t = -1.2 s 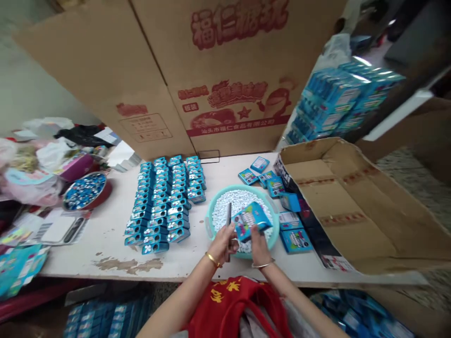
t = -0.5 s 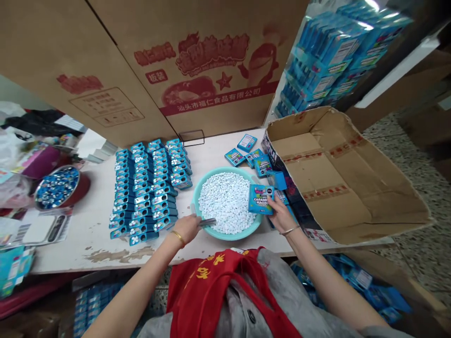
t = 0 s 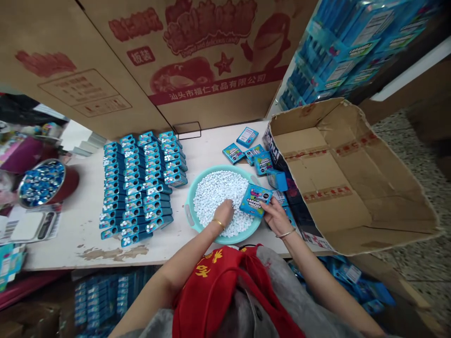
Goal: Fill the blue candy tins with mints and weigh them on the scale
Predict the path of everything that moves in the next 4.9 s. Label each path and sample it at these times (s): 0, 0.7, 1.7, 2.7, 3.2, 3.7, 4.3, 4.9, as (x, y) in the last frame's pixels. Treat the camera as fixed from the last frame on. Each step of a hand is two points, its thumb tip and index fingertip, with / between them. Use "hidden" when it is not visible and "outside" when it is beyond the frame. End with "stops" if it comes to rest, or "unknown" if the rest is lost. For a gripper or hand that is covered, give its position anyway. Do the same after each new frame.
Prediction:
metal scoop: (230, 204) (226, 199) (226, 196) (223, 200) (221, 202) (234, 205) (224, 198) (215, 191)
blue candy tin: (256, 200) (243, 198) (254, 189) (237, 200) (252, 190) (254, 189) (238, 200) (247, 193)
left hand: (231, 210)/(233, 207) (216, 206)/(218, 200) (223, 203)/(229, 199) (223, 203)/(224, 205) (217, 206)/(221, 204) (225, 210)/(227, 204) (224, 203)/(226, 205) (212, 204)/(213, 198)
right hand: (262, 202)/(262, 194) (248, 206)/(247, 195) (254, 200)/(259, 190) (245, 207)/(242, 196) (253, 199)/(258, 189) (254, 198)/(260, 188) (245, 208)/(242, 197) (252, 202)/(253, 191)

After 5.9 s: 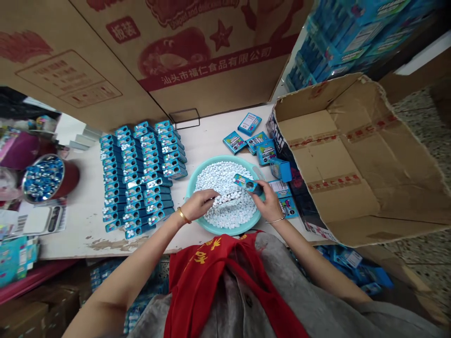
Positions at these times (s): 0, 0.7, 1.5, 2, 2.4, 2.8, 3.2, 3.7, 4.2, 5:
metal scoop: (225, 198) (227, 194) (164, 174) (191, 181) (218, 206) (235, 197) (224, 197) (221, 188) (218, 181) (230, 195)
blue candy tin: (247, 184) (238, 194) (168, 180) (173, 180) stops
blue candy tin: (280, 169) (280, 169) (279, 173) (278, 177) (262, 186) (267, 186) (254, 189) (244, 196) (253, 186) (247, 190)
open cardboard box: (347, 162) (347, 162) (345, 165) (358, 160) stops
left hand: (215, 199)/(222, 200) (223, 207)/(219, 198) (169, 184)/(164, 183) (185, 191)/(186, 184) (214, 212)/(216, 210) (231, 203)/(233, 197) (214, 202)/(218, 195) (223, 199)/(232, 195) (211, 188)/(217, 186) (217, 201)/(222, 196)
right hand: (252, 193)/(253, 183) (243, 201)/(241, 190) (276, 168)/(275, 166) (277, 182)/(284, 172) (264, 190)/(265, 181) (268, 191)/(270, 182) (256, 198)/(258, 187) (247, 203)/(243, 191) (255, 194)/(257, 183) (254, 198)/(252, 187)

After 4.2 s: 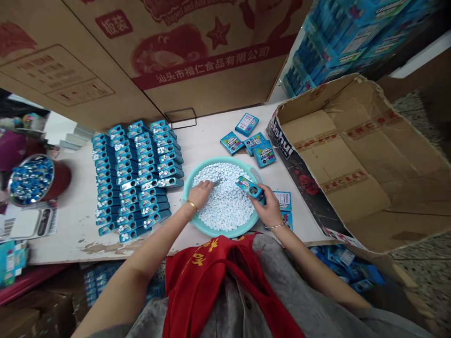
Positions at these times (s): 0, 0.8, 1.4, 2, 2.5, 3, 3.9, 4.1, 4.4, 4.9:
metal scoop: (215, 183) (227, 198) (216, 182) (227, 204) (229, 199) (221, 184) (227, 202) (228, 198) (231, 198) (236, 199)
blue candy tin: (249, 189) (244, 193) (242, 193) (252, 185) (238, 196) (241, 194) (251, 189) (241, 194) (235, 198) (234, 205)
left hand: (208, 190)/(213, 188) (213, 205)/(219, 199) (205, 189)/(210, 185) (222, 211)/(226, 204) (216, 203)/(222, 198) (208, 194)/(212, 190) (216, 209)/(221, 202) (215, 205)/(220, 200) (222, 208)/(226, 200) (224, 210)/(225, 201)
right hand: (252, 197)/(254, 186) (251, 201)/(249, 190) (250, 202)/(247, 190) (252, 194)/(256, 183) (247, 204)/(243, 192) (248, 202)/(245, 191) (252, 197)/(254, 186) (248, 202)/(244, 191) (243, 206)/(238, 194) (246, 209)/(249, 191)

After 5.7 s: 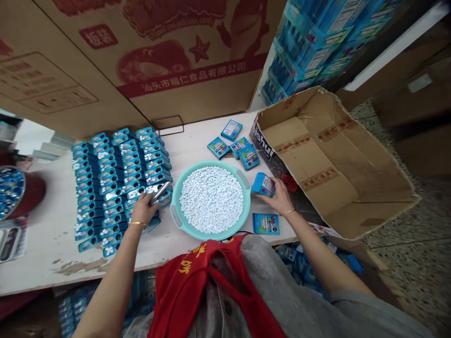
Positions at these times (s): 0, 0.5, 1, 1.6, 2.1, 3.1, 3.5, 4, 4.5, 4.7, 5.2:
metal scoop: (160, 192) (189, 223) (204, 203) (221, 201) (214, 200) (218, 205) (220, 207) (218, 199) (206, 185) (208, 197) (217, 210)
blue candy tin: (264, 185) (265, 192) (262, 200) (250, 193) (235, 196) (238, 188) (242, 184) (230, 196) (232, 193) (236, 190) (238, 189)
left hand: (160, 202)/(156, 197) (182, 225)/(186, 223) (197, 209)/(199, 207) (215, 209)/(220, 203) (201, 208)/(207, 199) (205, 204)/(209, 200) (210, 217)/(216, 210) (204, 207)/(211, 202) (196, 197)/(201, 193) (199, 204)/(205, 202) (210, 216)/(214, 209)
right hand: (258, 195)/(268, 177) (284, 187)/(262, 184) (270, 200)/(262, 193) (252, 199)/(255, 187) (240, 204)/(240, 192) (239, 200)/(244, 189) (243, 196)/(249, 186) (237, 205)/(233, 193) (239, 202)/(236, 191) (240, 199)/(240, 189) (240, 197)/(242, 187)

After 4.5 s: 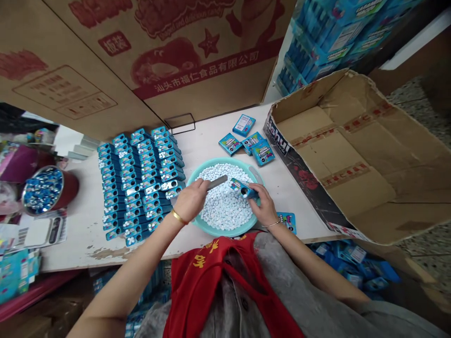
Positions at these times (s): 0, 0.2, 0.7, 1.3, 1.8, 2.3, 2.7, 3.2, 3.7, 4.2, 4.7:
metal scoop: (217, 181) (220, 193) (229, 205) (224, 199) (222, 194) (229, 205) (231, 198) (240, 194) (170, 210) (166, 200) (197, 202)
blue candy tin: (244, 189) (248, 187) (250, 185) (239, 193) (249, 186) (249, 187) (240, 195) (240, 204) (179, 216) (169, 208) (172, 201)
blue candy tin: (285, 223) (285, 223) (285, 223) (285, 223) (285, 223) (285, 223) (285, 223) (285, 223) (285, 223) (294, 201) (278, 195)
left hand: (207, 193)/(212, 189) (210, 200)/(217, 197) (221, 212)/(225, 204) (228, 202)/(233, 198) (215, 202)/(221, 200) (221, 213)/(225, 206) (216, 207)/(224, 199) (226, 213)/(229, 197) (179, 224)/(172, 217) (169, 210)/(165, 204) (193, 209)/(192, 203)
right hand: (251, 198)/(248, 187) (252, 196)/(252, 185) (252, 194)/(254, 183) (246, 201)/(242, 190) (254, 195)/(254, 184) (254, 197)/(254, 186) (248, 204)/(243, 193) (243, 210)/(241, 199) (274, 231)/(278, 208) (280, 211)/(304, 192) (294, 188)/(277, 184)

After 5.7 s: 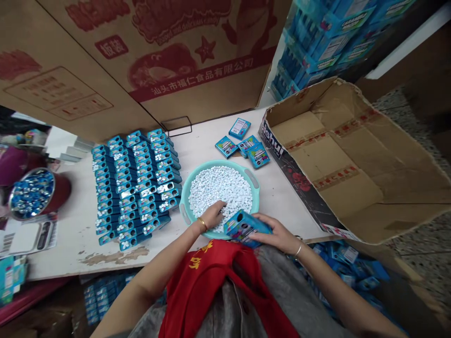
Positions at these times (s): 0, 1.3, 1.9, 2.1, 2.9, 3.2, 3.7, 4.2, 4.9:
metal scoop: (226, 206) (222, 197) (223, 201) (228, 207) (220, 191) (216, 183) (231, 205) (225, 202) (217, 181)
blue candy tin: (247, 228) (241, 203) (253, 190) (257, 189) (240, 201) (243, 195) (254, 185) (245, 195) (243, 197)
left hand: (222, 215)/(229, 206) (214, 205)/(220, 204) (217, 209)/(224, 204) (220, 217)/(228, 209) (220, 209)/(224, 207) (205, 192)/(210, 189) (223, 216)/(231, 209) (216, 210)/(220, 203) (206, 191)/(210, 187)
right hand: (252, 237)/(247, 222) (245, 209)/(245, 199) (252, 201)/(259, 192) (254, 200)/(261, 191) (246, 207)/(244, 197) (249, 203)/(250, 192) (252, 195)/(260, 187) (249, 203)/(251, 192) (247, 203)/(248, 193)

